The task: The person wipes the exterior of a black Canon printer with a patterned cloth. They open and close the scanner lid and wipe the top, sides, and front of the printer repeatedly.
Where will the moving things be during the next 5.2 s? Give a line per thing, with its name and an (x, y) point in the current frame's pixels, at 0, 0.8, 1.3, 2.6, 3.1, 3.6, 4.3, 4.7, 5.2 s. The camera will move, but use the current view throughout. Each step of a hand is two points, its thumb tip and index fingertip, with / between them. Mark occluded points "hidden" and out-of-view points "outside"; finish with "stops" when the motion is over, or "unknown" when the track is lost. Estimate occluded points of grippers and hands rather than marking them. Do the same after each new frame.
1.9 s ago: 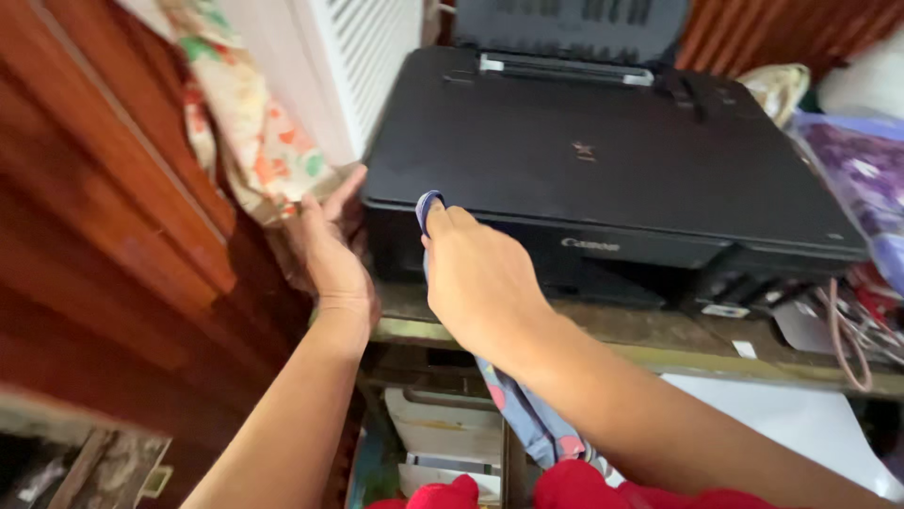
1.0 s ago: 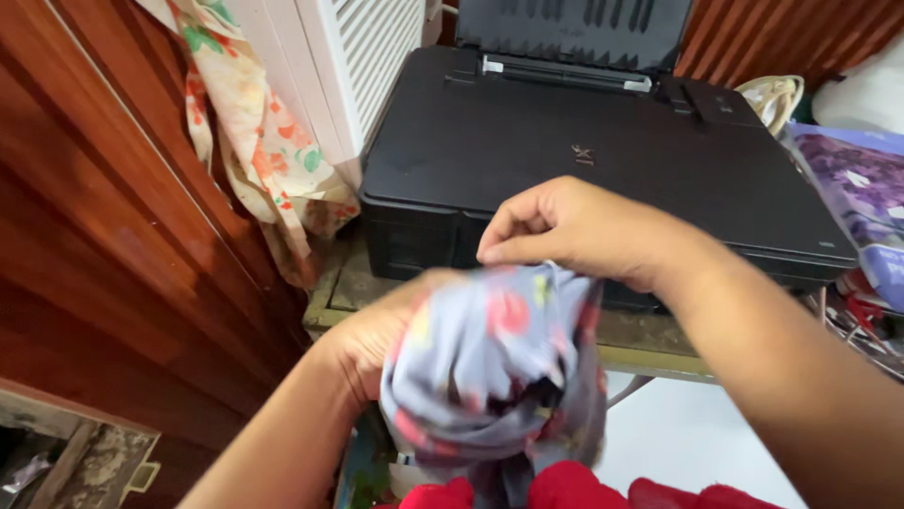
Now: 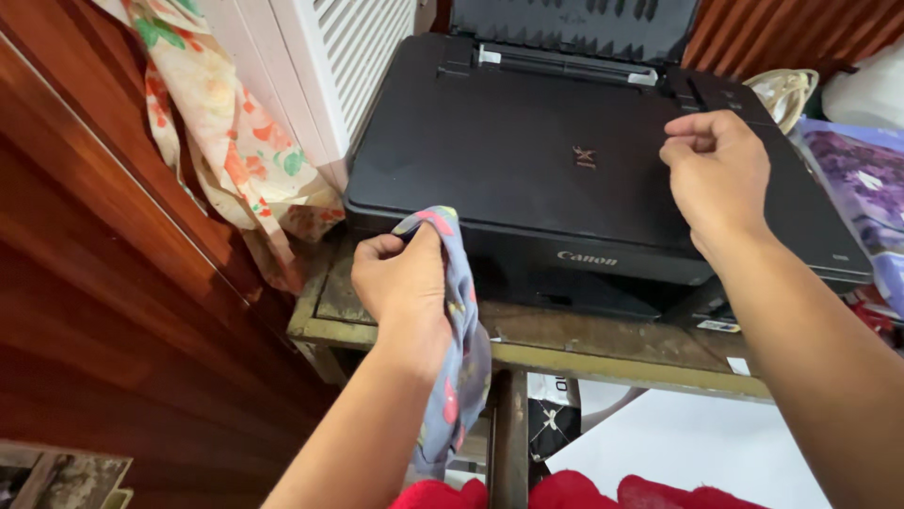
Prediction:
blue cherry-patterned cloth: (458, 339) (434, 333) (437, 318) (590, 365) (616, 366) (818, 339) (832, 359) (808, 358) (679, 364)
left hand: (428, 215)/(405, 233) (416, 205)/(359, 223) (480, 223)/(452, 218) (663, 258)/(666, 239) (680, 242)/(652, 240) (672, 270)/(648, 278) (373, 143)/(352, 140) (378, 160)/(360, 149) (372, 158)/(360, 148)
right hand: (672, 150)/(675, 133) (678, 148)/(688, 127) (687, 142)/(699, 122) outside (867, 193)/(856, 192) outside (760, 252)/(762, 241) (722, 252)/(721, 244) (692, 249)/(698, 240)

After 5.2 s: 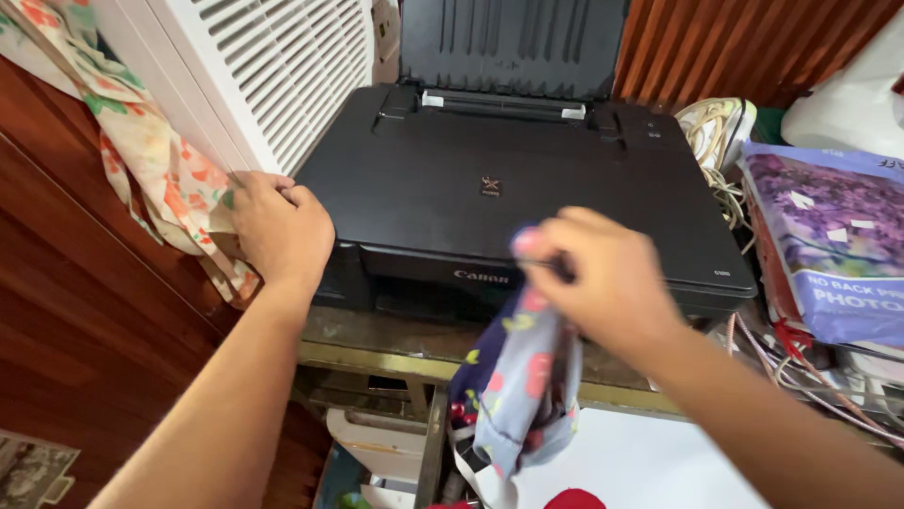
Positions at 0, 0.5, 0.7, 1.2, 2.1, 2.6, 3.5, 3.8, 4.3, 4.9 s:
blue cherry-patterned cloth: (520, 370) (545, 359) (482, 339) (607, 364) (532, 374) (567, 390) (612, 403) (608, 315) (596, 191) (526, 157)
right hand: (531, 266)/(538, 258) (503, 236)/(517, 229) (451, 197)/(454, 196) (732, 268)/(749, 225) (465, 277)/(461, 249) (574, 294)/(581, 267) (652, 316)/(672, 297) (710, 198)/(711, 184) (581, 146)/(600, 155) (526, 113)/(549, 134)

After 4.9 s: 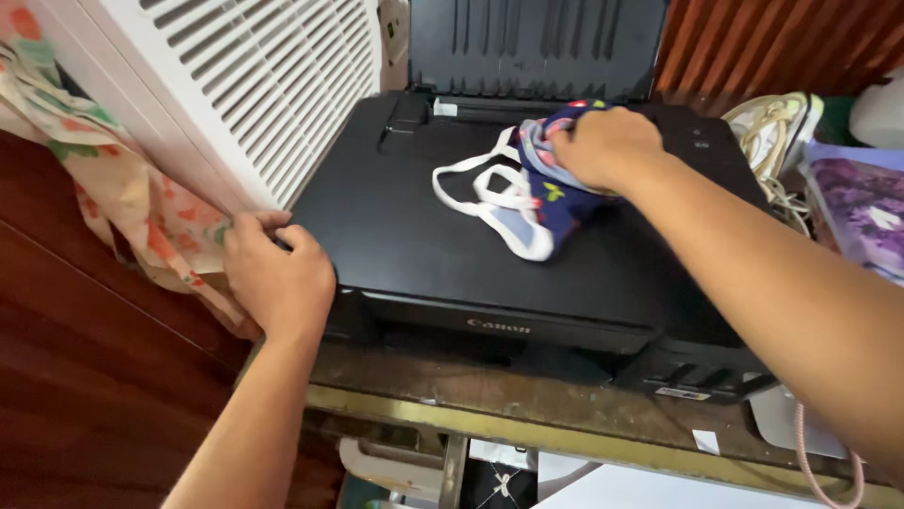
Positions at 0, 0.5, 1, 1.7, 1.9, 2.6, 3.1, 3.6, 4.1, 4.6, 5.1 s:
blue cherry-patterned cloth: (551, 177) (493, 170) (430, 154) (485, 154) (437, 148) (793, 180) outside (633, 93) (452, 96) (563, 117) (497, 117)
black hinged printer paper-feed cover: (534, 42) (534, 42) (534, 42) (534, 42) (534, 42) (533, 32) (548, 83) (525, 112) (555, 122) stops
left hand: (285, 233)/(280, 225) (287, 230)/(281, 223) (288, 231)/(284, 224) (287, 225)/(284, 217) (287, 225)/(283, 218) outside (390, 34)/(410, 55) (406, 113)/(361, 90) (413, 116)/(369, 91) (381, 83)/(359, 75) (402, 83)/(391, 82)
right hand: (551, 129)/(577, 150) (503, 127)/(501, 130) (433, 122)/(453, 111) (494, 143)/(512, 125) (438, 147)/(452, 115) (832, 162)/(836, 129) outside (613, 55)/(613, 73) (414, 82)/(431, 76) (543, 127)/(534, 103) (481, 137)/(462, 108)

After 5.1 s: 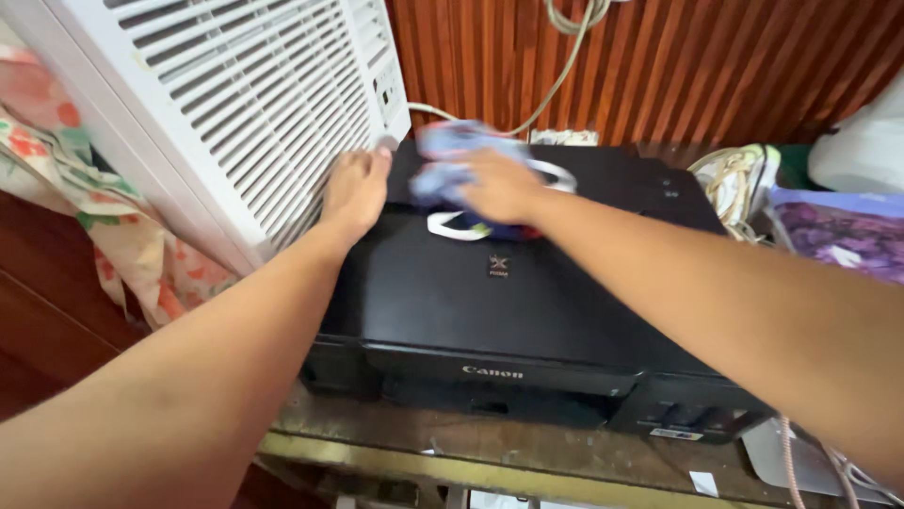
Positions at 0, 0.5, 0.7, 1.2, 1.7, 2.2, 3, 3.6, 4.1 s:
blue cherry-patterned cloth: (473, 177) (577, 238) (587, 215) (414, 252) (369, 233) (659, 292) (674, 169) (728, 336) (706, 354)
left hand: (385, 151)/(375, 148) (414, 178)/(374, 152) (411, 208)/(371, 179) (339, 207)/(323, 200) (305, 223)/(274, 208) (365, 254)/(336, 224) (380, 255)/(354, 236) (383, 254)/(353, 239) (340, 239)/(335, 231)
right hand: (459, 195)/(440, 169) (557, 248)/(544, 217) (565, 217)/(570, 181) (380, 266)/(369, 225) (326, 263)/(331, 226) (635, 270)/(643, 230) (686, 163)/(703, 147) (719, 295)/(729, 266) (679, 339)/(700, 300)

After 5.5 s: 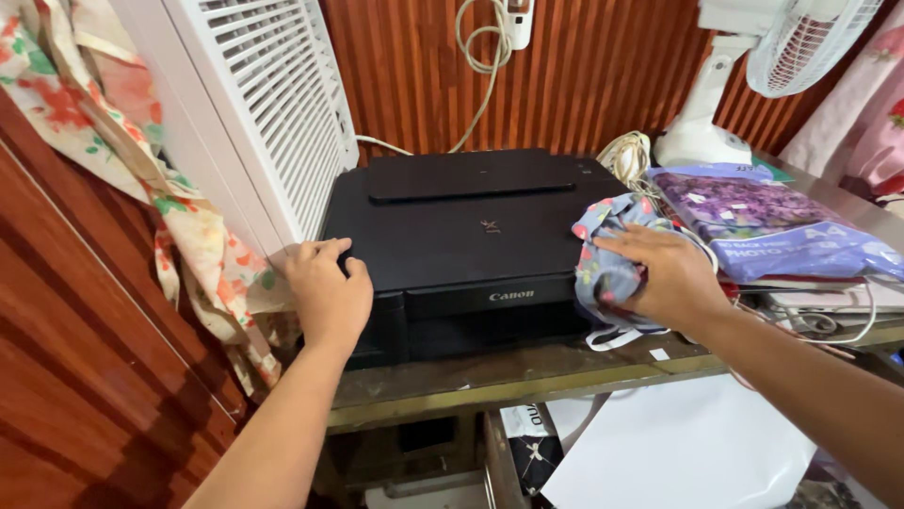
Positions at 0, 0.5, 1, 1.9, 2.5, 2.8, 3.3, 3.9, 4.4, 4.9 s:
blue cherry-patterned cloth: (624, 266) (581, 311) (461, 379) (497, 368) (500, 387) (496, 383) (582, 384) (488, 393) (489, 385) (495, 397)
right hand: (615, 289)/(598, 241) (606, 362)/(587, 324) (418, 376)/(435, 348) (467, 374)/(458, 349) (465, 399)/(426, 339) (457, 406)/(423, 342) (553, 397)/(529, 341) (447, 391)/(416, 347) (447, 407)/(431, 359) (450, 402)/(440, 358)

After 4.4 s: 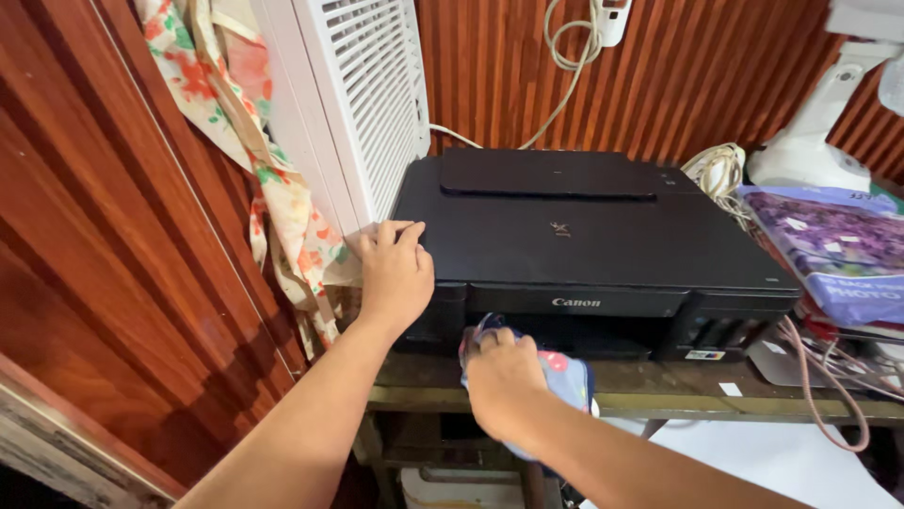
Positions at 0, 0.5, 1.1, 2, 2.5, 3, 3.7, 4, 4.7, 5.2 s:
blue cherry-patterned cloth: (537, 385) (541, 398) (571, 403) (472, 399) (446, 419) (472, 456) (429, 437) (435, 439) (404, 456) (429, 437)
left hand: (418, 251)/(421, 228) (422, 252)/(424, 230) (411, 249)/(432, 246) (354, 369)/(373, 351) (368, 388)/(386, 372) (485, 425)/(478, 402) (392, 344)/(381, 342) (419, 338)/(389, 341) (385, 362)/(367, 359) (400, 328)/(406, 341)
right hand: (492, 400)/(480, 350) (496, 395)/(489, 350) (532, 398)/(537, 338) (462, 443)/(451, 369) (427, 426)/(393, 365) (513, 491)/(469, 461) (600, 310)/(579, 288) (621, 267)/(613, 254) stops

